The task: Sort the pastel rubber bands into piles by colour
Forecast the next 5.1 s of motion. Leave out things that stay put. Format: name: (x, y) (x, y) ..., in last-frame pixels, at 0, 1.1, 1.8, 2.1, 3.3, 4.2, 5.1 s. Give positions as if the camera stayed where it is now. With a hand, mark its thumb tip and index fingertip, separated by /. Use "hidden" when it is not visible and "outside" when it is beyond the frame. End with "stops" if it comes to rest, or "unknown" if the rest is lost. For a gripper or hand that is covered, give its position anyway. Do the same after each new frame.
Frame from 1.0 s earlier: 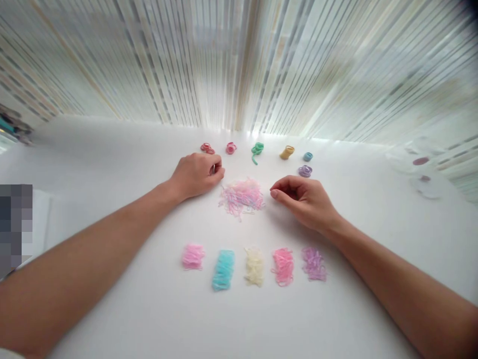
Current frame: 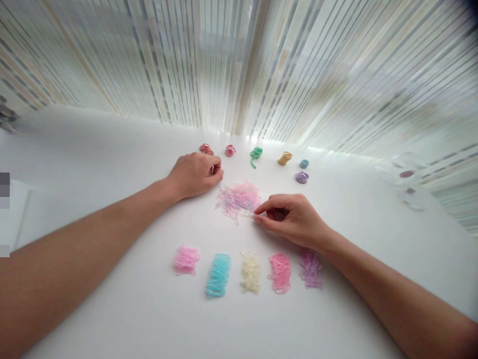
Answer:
pale yellow rubber band: (249, 214) (255, 249) (253, 271) hidden hidden hidden hidden
right hand: (256, 217)/(255, 218) (266, 247)/(268, 255) (267, 273)/(266, 288) (272, 268)/(271, 281) (269, 206)/(260, 195) (265, 212)/(264, 214) (266, 213)/(267, 213)

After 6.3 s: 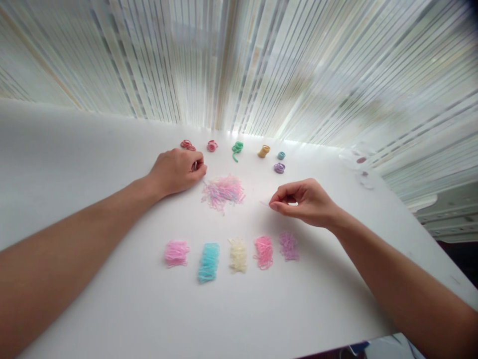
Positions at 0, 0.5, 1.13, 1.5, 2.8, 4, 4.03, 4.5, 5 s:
lilac rubber band: (264, 203) (297, 239) hidden hidden hidden hidden hidden hidden hidden
right hand: (269, 209)/(272, 211) (305, 241)/(306, 249) (309, 244)/(308, 252) (291, 220)/(293, 229) (248, 218)/(247, 226) (248, 220)/(246, 224) (248, 220)/(246, 223) (247, 218)/(245, 220) (248, 217)/(246, 219)

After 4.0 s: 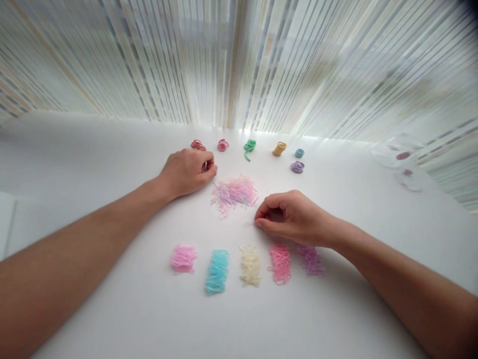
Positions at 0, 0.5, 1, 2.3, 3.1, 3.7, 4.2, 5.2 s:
lilac rubber band: (249, 223) (250, 221) (250, 220) (261, 211) (308, 229) (305, 242) hidden hidden
right hand: (261, 224)/(259, 228) (260, 222)/(258, 224) (261, 222)/(259, 223) (268, 217)/(270, 217) (318, 233)/(320, 234) (319, 243)/(315, 247) (317, 223)/(315, 226) (275, 191)/(275, 195)

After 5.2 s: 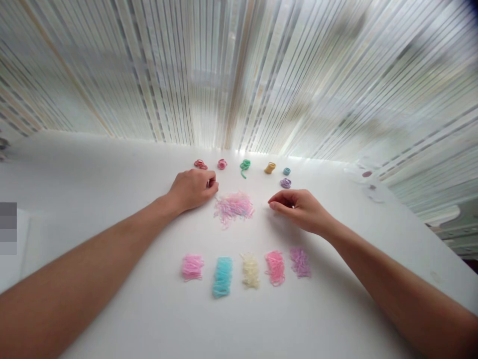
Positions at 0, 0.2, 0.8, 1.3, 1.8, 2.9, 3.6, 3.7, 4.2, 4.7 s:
coral pink rubber band: hidden hidden (251, 213) (254, 212) (257, 218) (251, 227) (275, 249) stops
right hand: (269, 204)/(269, 208) (262, 196)/(262, 199) (258, 212)/(254, 212) (259, 212)/(260, 212) (258, 221)/(264, 221) (260, 227)/(259, 228) (283, 248)/(283, 250) (284, 248)/(283, 250) stops

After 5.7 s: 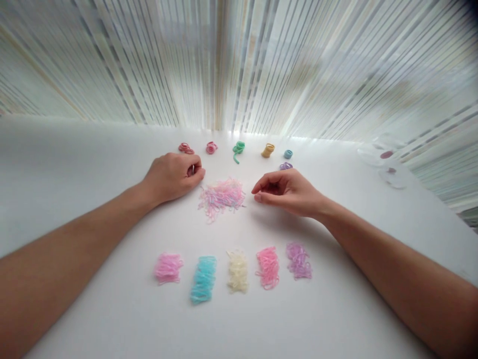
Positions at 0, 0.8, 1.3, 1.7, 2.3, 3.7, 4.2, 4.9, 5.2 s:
light pink rubber band: hidden (240, 207) (245, 210) (244, 211) (244, 213) (244, 213) (244, 214) (252, 219) (251, 217)
right hand: (252, 204)/(253, 198) (244, 207)/(247, 210) (250, 211)/(255, 214) (249, 214)/(250, 214) (251, 218)/(250, 215) (253, 222)/(252, 218) (251, 218)/(252, 219) (260, 221)/(262, 220) (259, 218)/(262, 219)

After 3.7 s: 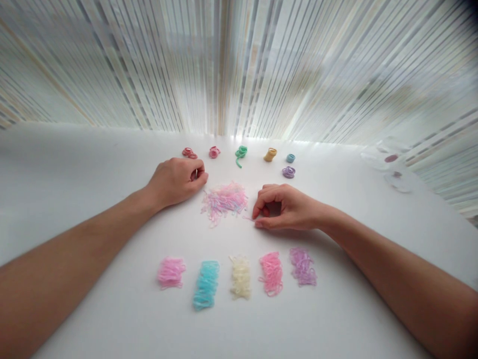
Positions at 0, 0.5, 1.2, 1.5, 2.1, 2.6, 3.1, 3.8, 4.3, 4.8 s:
light pink rubber band: (247, 218) (247, 219) (255, 224) (254, 221) (253, 217) (249, 216) (238, 218) (157, 269) (157, 273) (160, 281)
left hand: (203, 175)/(196, 181) (203, 176)/(195, 182) (203, 176)/(196, 180) (203, 175)/(195, 180) (203, 176)/(199, 180) (205, 177)/(202, 181) (207, 176)/(205, 180) stops
right hand: (256, 227)/(255, 222) (254, 223)/(255, 224) (263, 225)/(265, 225) (262, 223)/(265, 224) (256, 216)/(265, 220) (252, 221)/(265, 221) (238, 220)/(257, 225) (178, 259)/(173, 276) (173, 263)/(170, 280) (173, 274)/(172, 289)

